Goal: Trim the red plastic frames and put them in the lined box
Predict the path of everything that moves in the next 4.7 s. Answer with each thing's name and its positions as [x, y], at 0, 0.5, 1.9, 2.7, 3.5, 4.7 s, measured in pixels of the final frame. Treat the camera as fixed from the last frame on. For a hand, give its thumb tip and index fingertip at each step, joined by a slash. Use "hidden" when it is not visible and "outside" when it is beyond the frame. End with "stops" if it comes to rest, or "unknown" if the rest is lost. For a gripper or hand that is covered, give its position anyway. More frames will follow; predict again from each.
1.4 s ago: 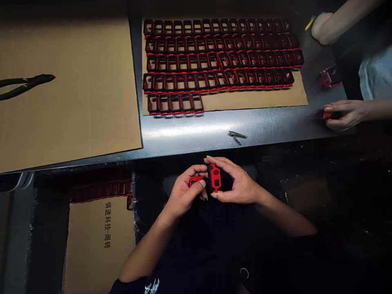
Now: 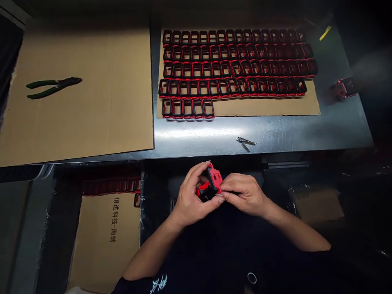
red and black plastic frame: [209, 182] [210, 187] [216, 190] [209, 197] [213, 201] [209, 197]
left hand: [221, 196]/[209, 164] [218, 195]/[204, 169] [220, 200]/[218, 171] [219, 203]/[209, 179] [222, 207]/[217, 185] [221, 210]/[206, 179]
right hand: [219, 193]/[215, 195] [224, 190]/[219, 179] [210, 187]/[218, 182] [215, 194]/[209, 194] [219, 200]/[219, 208] [224, 194]/[213, 185]

